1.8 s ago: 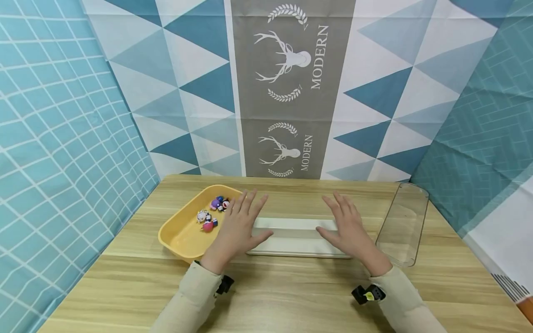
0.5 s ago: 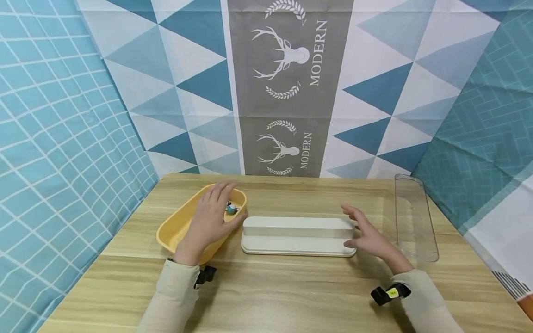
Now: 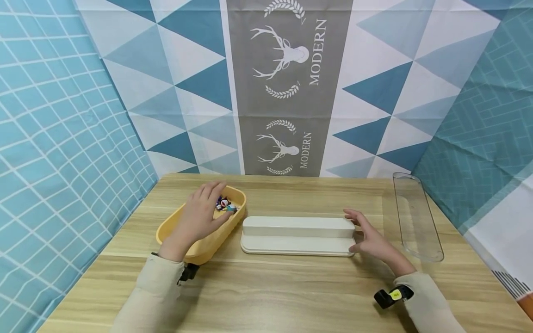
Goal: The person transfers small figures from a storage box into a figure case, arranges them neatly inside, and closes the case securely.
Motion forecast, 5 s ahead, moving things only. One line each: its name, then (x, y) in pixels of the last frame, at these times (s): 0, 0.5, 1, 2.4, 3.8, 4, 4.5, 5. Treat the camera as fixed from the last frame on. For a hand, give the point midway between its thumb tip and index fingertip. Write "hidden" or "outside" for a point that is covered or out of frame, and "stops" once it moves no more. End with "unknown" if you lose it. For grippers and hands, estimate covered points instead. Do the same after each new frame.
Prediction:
small figure with teal hat: (231, 208) (231, 208) (231, 208) (231, 208) (231, 207) (232, 207) (229, 206) (221, 195)
left hand: (223, 199) (216, 197) (211, 190) (216, 203) (225, 210) (226, 210) (223, 209) (216, 197)

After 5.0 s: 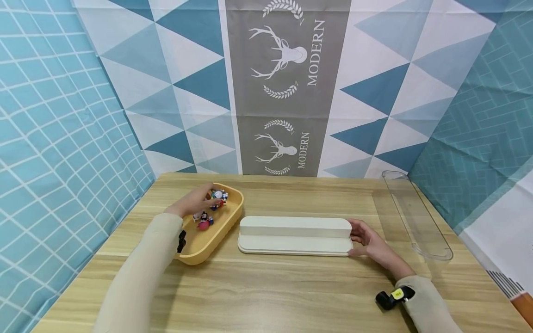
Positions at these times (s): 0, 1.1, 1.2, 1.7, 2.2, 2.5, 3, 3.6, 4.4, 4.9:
small figure with teal hat: (219, 195) (220, 186) (221, 186) (237, 183) (254, 189) (265, 192) (282, 203) (302, 216) (320, 229) (329, 236)
left hand: (214, 196) (213, 189) (214, 188) (231, 185) (249, 188) (261, 192) (279, 202) (301, 216) (319, 231) (330, 238)

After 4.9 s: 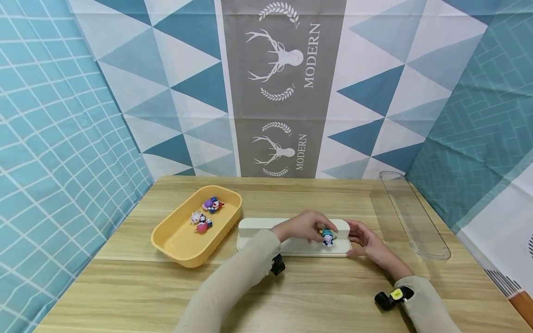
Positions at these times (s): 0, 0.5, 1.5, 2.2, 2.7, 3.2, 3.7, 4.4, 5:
left hand: (328, 239) (333, 242) (337, 239) (338, 237) (339, 237) (337, 236) (331, 233) (306, 217) (283, 206)

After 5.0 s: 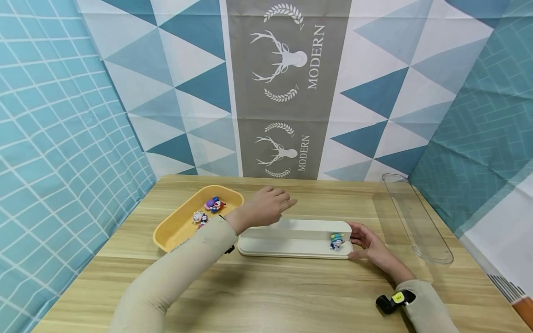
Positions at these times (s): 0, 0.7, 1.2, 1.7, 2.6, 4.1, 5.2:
small figure with red and black hat: (218, 205) (218, 205) (218, 205) (218, 205) (218, 205) (222, 204) (218, 187)
left hand: (285, 207) (251, 194) (235, 192) (223, 194) (215, 204) (215, 206) (215, 189)

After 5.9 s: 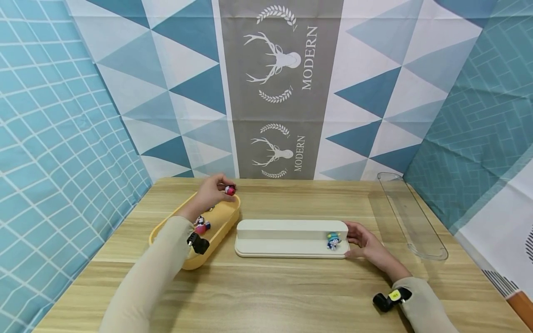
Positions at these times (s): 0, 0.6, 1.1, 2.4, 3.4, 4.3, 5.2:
small figure with red and black hat: (229, 190) (250, 204) (262, 215) (294, 227) (310, 238) (315, 243) (314, 240)
left hand: (229, 195) (258, 212) (268, 212) (294, 224) (308, 242) (315, 250) (312, 243)

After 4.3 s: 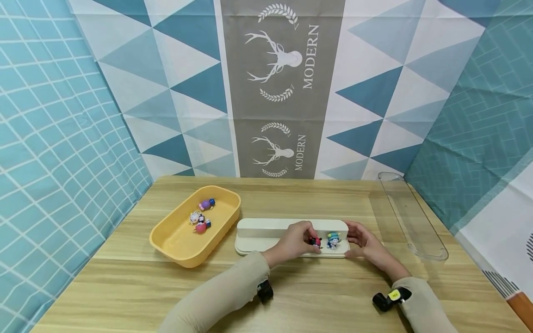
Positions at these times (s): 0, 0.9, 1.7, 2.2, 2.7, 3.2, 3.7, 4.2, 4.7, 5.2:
left hand: (315, 249) (312, 243) (310, 241) (309, 240) (299, 236) (287, 229) (263, 208) (240, 197) (216, 185) (205, 189)

